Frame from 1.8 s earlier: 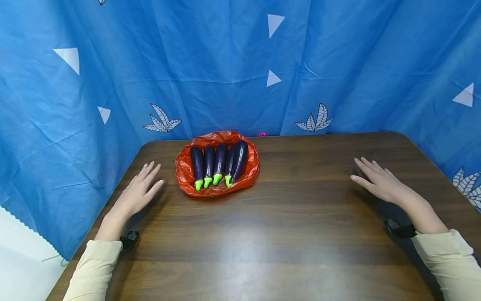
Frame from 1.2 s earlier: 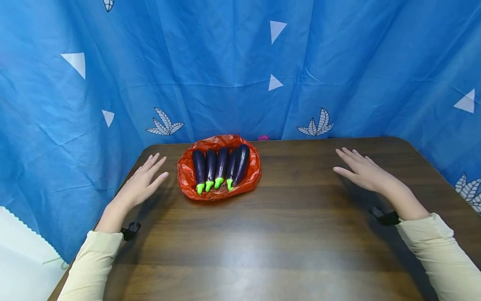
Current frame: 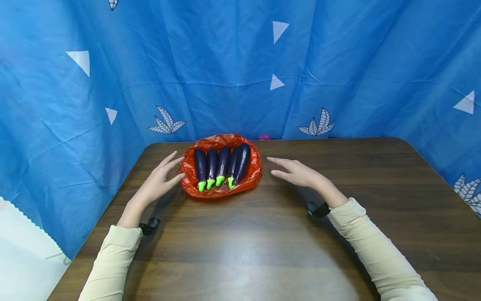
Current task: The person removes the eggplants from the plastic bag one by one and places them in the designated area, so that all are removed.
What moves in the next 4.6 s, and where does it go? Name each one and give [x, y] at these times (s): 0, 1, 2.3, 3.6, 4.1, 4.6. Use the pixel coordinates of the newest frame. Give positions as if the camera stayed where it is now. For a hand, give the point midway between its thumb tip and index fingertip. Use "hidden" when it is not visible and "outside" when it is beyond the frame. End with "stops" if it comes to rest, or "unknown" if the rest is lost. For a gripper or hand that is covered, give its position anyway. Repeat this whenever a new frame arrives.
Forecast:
left hand: [181, 168] [182, 171] [236, 157] [244, 159] stops
right hand: [270, 166] [256, 172] stops

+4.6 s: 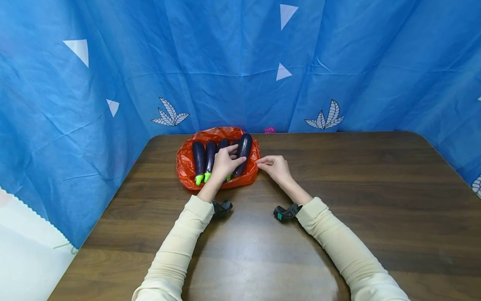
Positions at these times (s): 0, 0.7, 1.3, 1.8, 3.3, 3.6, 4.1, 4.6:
purple eggplant with green stem: [243, 156] [236, 148] [237, 162] [243, 199] [253, 225] [256, 226] stops
left hand: [241, 150] [233, 141] [231, 157] [240, 189] [255, 216] [257, 218] stops

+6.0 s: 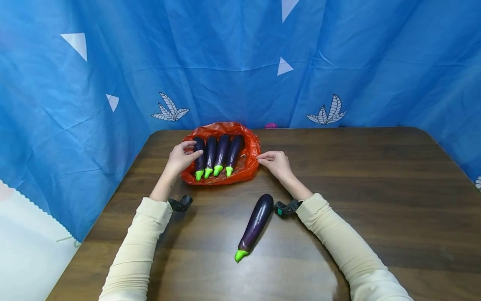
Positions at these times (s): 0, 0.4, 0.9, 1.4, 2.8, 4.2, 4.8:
purple eggplant with green stem: [199, 157] [199, 158] [200, 157] [199, 158] [199, 156] [224, 195] [234, 206]
left hand: [196, 146] [194, 147] [197, 153] [197, 154] [195, 154] [222, 194] [234, 206]

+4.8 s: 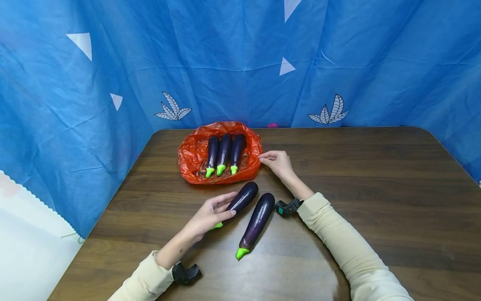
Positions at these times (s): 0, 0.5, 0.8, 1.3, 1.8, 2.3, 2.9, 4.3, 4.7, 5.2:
purple eggplant with green stem: [236, 205] [239, 211] [238, 214] [240, 216] [237, 215] stops
left hand: [235, 204] [237, 210] [239, 212] [239, 213] [236, 212] [227, 202] [207, 160] [209, 148] [211, 149] [206, 147]

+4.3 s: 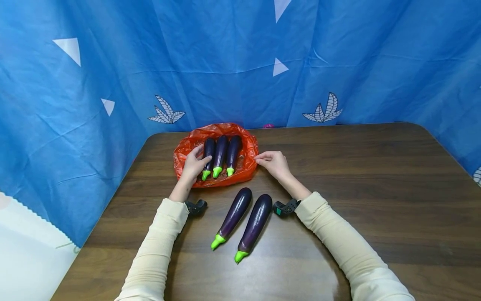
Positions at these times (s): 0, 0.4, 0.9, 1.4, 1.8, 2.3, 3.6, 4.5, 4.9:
purple eggplant with green stem: [208, 157] [209, 157] [205, 155] [205, 155] [205, 161] [208, 180] [216, 210] [221, 216] [220, 216]
left hand: [205, 150] [206, 152] [202, 149] [201, 150] [202, 156] [204, 175] [215, 206] [218, 211] [212, 206]

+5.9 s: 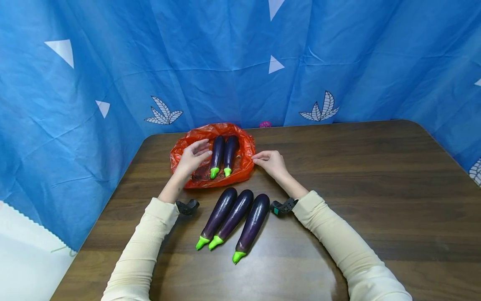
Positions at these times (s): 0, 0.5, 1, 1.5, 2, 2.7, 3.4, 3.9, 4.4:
purple eggplant with green stem: [217, 156] [217, 156] [217, 156] [216, 155] [211, 154] [206, 160] [199, 191] [199, 198] [198, 206]
left hand: [208, 145] [211, 151] [214, 153] [211, 153] [207, 154] [200, 163] [192, 195] [190, 205] [189, 213]

